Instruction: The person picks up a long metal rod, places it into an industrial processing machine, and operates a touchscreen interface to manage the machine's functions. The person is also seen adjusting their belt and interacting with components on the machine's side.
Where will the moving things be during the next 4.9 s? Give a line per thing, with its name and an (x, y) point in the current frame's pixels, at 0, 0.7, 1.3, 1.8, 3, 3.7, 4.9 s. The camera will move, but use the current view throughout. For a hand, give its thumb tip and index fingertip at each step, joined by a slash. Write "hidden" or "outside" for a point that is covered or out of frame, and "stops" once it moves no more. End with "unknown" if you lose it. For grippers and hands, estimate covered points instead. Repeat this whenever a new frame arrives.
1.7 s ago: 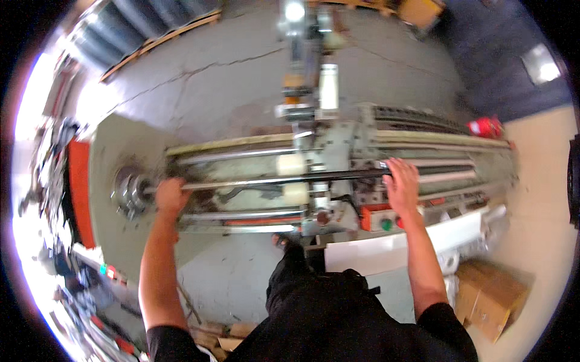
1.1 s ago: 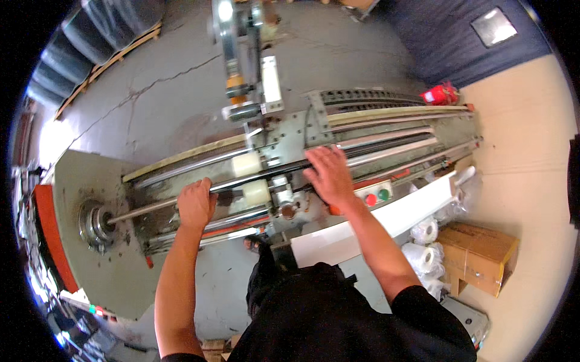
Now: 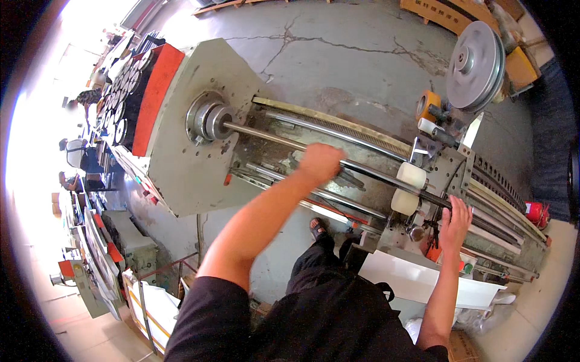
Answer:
long metal rod: (362, 169) (362, 166) (379, 176) (376, 175) (381, 175) (395, 184) (371, 175)
left hand: (333, 167)/(330, 160) (380, 181)/(379, 180) (268, 145)/(264, 136) (388, 187)/(391, 178) (390, 190)/(391, 178) (282, 152)/(276, 144) (280, 151)/(271, 144)
right hand: (447, 209)/(454, 197) (436, 206)/(445, 193) (451, 213)/(460, 202) (434, 207)/(447, 196) (436, 210)/(450, 197) (439, 215)/(452, 202) (439, 214)/(452, 201)

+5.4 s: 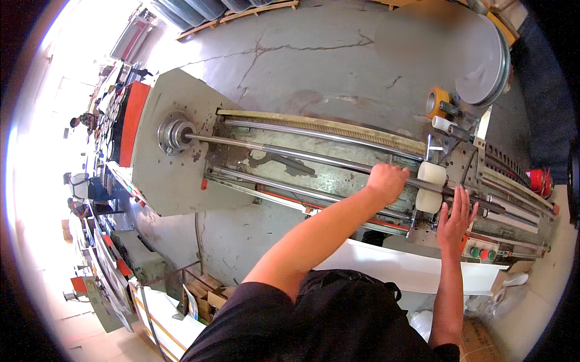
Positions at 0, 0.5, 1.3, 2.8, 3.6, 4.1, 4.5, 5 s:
long metal rod: (353, 167) (363, 171) (372, 172) (348, 167) (350, 164) (356, 167) (357, 167) (345, 169)
left hand: (396, 185)/(398, 176) (272, 158)/(268, 151) (400, 194)/(402, 177) (371, 182)/(371, 170) (258, 154)/(256, 142) (388, 191)/(393, 169) (356, 177)/(358, 163) (289, 164)/(290, 140)
right hand: (448, 204)/(459, 187) (446, 205)/(458, 190) (446, 206)/(460, 191) (448, 206)/(462, 191) (449, 205)/(463, 191) (444, 205)/(458, 189) (450, 196)/(458, 185) (431, 156)/(431, 163)

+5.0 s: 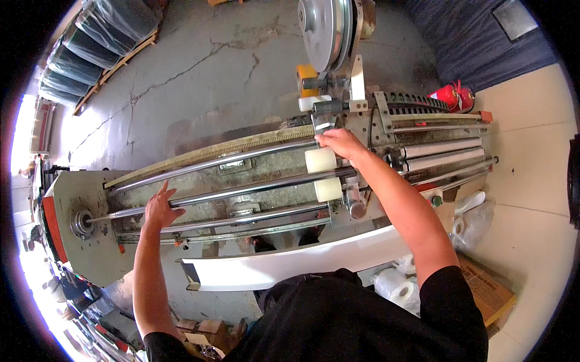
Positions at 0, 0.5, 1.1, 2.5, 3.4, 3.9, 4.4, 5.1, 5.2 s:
long metal rod: (237, 191) (230, 192) (224, 193) (224, 194) (222, 192) (224, 196) (226, 196) (220, 198) (217, 198)
small roll of clear tape: hidden hidden hidden hidden (367, 215) (329, 187) (329, 189) (329, 162) (333, 188)
left hand: (182, 213)/(173, 189) (256, 200)/(247, 167) (301, 186)/(305, 173) (305, 192)/(305, 163) (322, 169)/(308, 145) (325, 170)/(313, 158) (325, 170)/(319, 180) (317, 170)/(315, 174) (318, 171)/(314, 172)
right hand: (315, 137)/(321, 144) (312, 136)/(323, 145) (323, 127)/(323, 135) (366, 205)/(359, 193) (364, 228)/(375, 212) (329, 194)/(339, 188) (329, 197)/(339, 193) (344, 158)/(336, 162) (343, 174)/(335, 180)

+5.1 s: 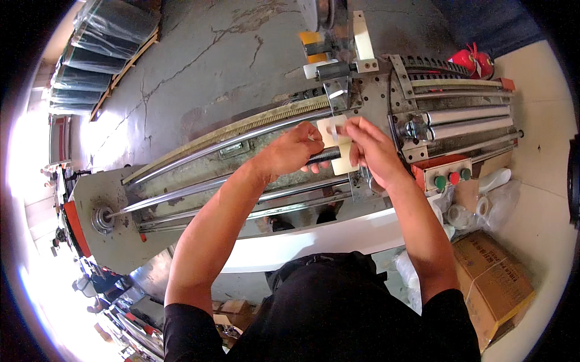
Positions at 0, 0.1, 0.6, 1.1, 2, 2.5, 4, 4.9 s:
long metal rod: (217, 182) (214, 182) (217, 183) (217, 184) (229, 173) (230, 177) (233, 183) (199, 196)
small roll of clear tape: (336, 132) (343, 162) (347, 143) (336, 137) (385, 192) (382, 176) hidden hidden
left hand: (323, 142)/(321, 148) (324, 144)/(320, 146) (325, 146)/(316, 143) (324, 147)/(318, 144) (329, 146)/(320, 151) (331, 150)/(321, 154) (333, 160)/(324, 154) (162, 205)/(163, 203)
right hand: (352, 126)/(344, 132) (353, 146)/(346, 153) (351, 133)/(344, 146) (348, 130)/(338, 129) (380, 200)/(386, 187) (386, 189)/(387, 174) (265, 184)/(267, 172) (400, 151)/(388, 141)

